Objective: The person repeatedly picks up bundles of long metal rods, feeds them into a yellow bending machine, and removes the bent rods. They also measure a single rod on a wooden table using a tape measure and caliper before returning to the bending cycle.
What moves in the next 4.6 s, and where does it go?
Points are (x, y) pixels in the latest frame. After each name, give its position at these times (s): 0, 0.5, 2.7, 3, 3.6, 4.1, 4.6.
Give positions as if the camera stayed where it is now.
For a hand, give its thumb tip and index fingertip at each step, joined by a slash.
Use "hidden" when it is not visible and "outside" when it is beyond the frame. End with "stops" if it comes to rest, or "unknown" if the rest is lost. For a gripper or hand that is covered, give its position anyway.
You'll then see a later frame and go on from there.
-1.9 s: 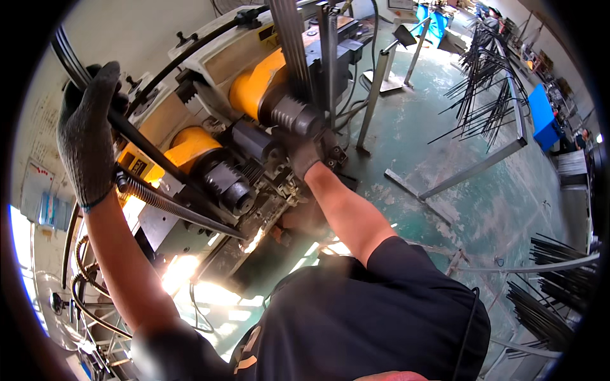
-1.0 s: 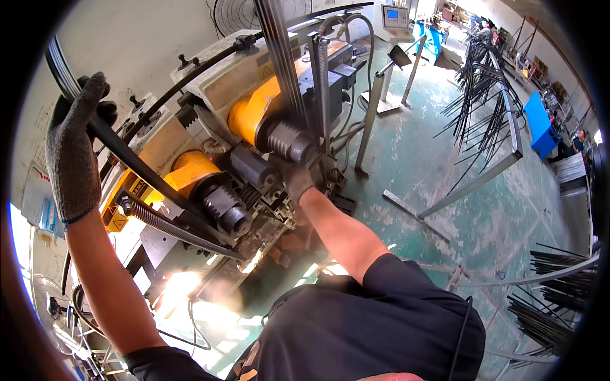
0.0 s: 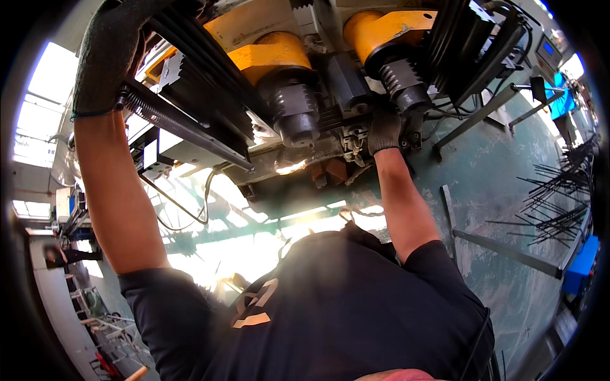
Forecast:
left hand: outside outside (374, 298)/(370, 291) (284, 341)/(283, 338) (262, 313)/(261, 310) (232, 327)/(233, 326) (223, 335)/(225, 332)
right hand: (374, 100)/(369, 94) (365, 106)/(360, 97) (454, 267)/(457, 262) (336, 245)/(338, 231) (217, 247)/(224, 241) (186, 310)/(176, 301) (185, 310)/(185, 306)

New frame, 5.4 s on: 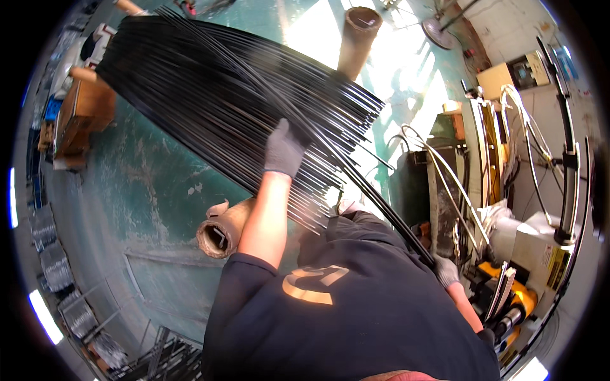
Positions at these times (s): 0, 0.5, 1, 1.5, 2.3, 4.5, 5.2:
bundle of long black metal rods: (310, 131) (376, 171) (413, 269) (473, 265) (488, 289) (502, 289) (543, 236)
left hand: (283, 120)/(297, 115) (372, 131)/(379, 135) (443, 194)/(440, 196) (524, 273)/(526, 270) (518, 183)/(517, 189) (513, 222)/(512, 224) (497, 60)/(492, 71)
right hand: (425, 261)/(430, 259) (426, 296)/(430, 296) (440, 340)/(442, 340) (459, 324)/(462, 319) (485, 334)/(486, 329) (438, 310)/(437, 312) (410, 294)/(403, 297)

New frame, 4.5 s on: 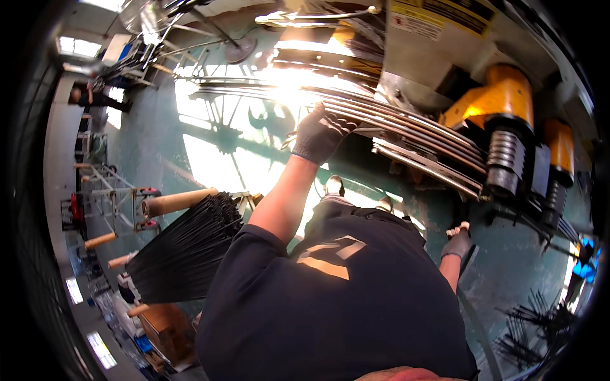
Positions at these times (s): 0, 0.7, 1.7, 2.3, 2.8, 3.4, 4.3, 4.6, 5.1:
bundle of long black metal rods: (448, 152) (291, 92) (388, 112) (470, 152) (470, 152) (484, 163) (504, 180) (515, 200) (520, 198)
left hand: (330, 106)/(346, 102) (191, 76)/(209, 72) (197, 69)/(214, 68) (290, 137)/(305, 142) (310, 127)/(317, 132) (307, 99)/(321, 98) outside unknown
right hand: (464, 224)/(462, 229) (407, 247)/(402, 256) (397, 245)/(398, 250) (437, 219)/(438, 217) (428, 233)/(426, 237) (519, 206)/(521, 203) (521, 164)/(522, 160) (535, 180)/(535, 174) (530, 178)/(530, 174)

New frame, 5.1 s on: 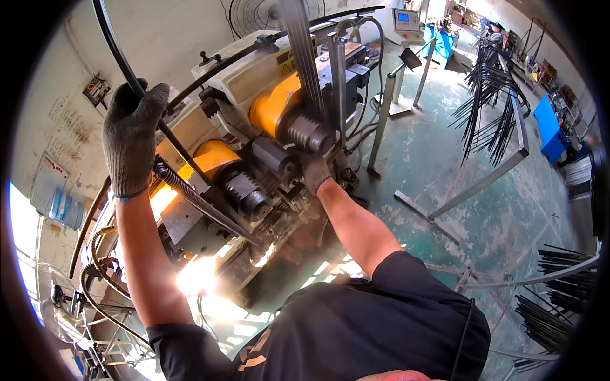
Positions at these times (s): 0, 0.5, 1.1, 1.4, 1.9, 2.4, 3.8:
bundle of long black metal rods: (274, 189) (276, 188) (281, 195) (276, 187) (278, 190) (284, 183) (517, 176)
left hand: (160, 90)/(150, 90) (159, 89)/(151, 87) (155, 65)/(153, 67) (141, 63)/(131, 70) (143, 92)/(131, 89) (133, 98)/(124, 94) (362, 280)/(367, 276)
right hand: (291, 155)/(292, 152) (292, 152)/(292, 150) (295, 151)/(291, 147) (292, 149)/(292, 145) (296, 156)/(292, 155) (291, 157)/(289, 158) (513, 164)/(514, 162)

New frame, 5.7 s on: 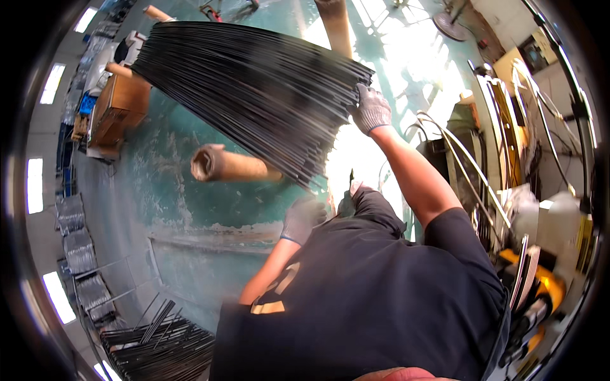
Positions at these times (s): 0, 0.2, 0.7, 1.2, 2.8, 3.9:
bundle of long black metal rods: hidden (274, 37) (265, 40) (269, 76) (510, 270) (515, 288)
left hand: (312, 203)/(315, 199) (305, 170)/(307, 166) (311, 146)/(312, 144) (299, 125)/(304, 126) (547, 151)/(555, 153) (537, 164)/(536, 169)
right hand: (352, 107)/(361, 89) (343, 72)/(346, 65) (337, 80)/(344, 78) (350, 134)/(368, 137) (467, 348)/(468, 342) (501, 337)/(502, 329)

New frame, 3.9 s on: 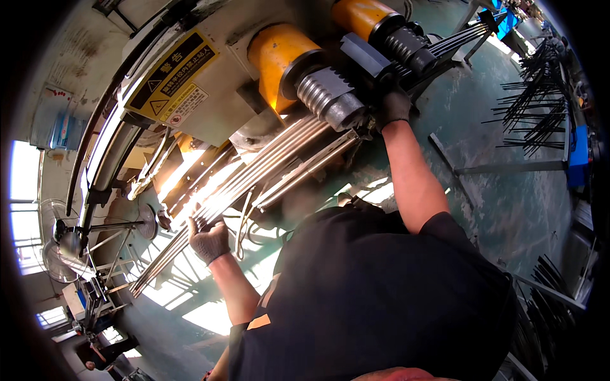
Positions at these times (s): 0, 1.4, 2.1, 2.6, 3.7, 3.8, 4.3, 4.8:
bundle of long black metal rods: (319, 130) (314, 131) (308, 130) (251, 171) (250, 176) (253, 172) (307, 132) (307, 132)
left hand: (189, 214)/(193, 203) (203, 204)/(205, 195) (204, 206)/(204, 196) (163, 268)/(170, 248) (130, 274)/(140, 262) (129, 274)/(139, 263) (196, 278)/(207, 267) (225, 234)/(234, 232)
right hand: (390, 73)/(378, 77) (387, 82)/(377, 83) (389, 132)/(387, 136) (384, 169)/(383, 176) (385, 217)/(385, 219) (381, 219)/(384, 223) (374, 180)/(375, 178) (382, 185)/(382, 185)

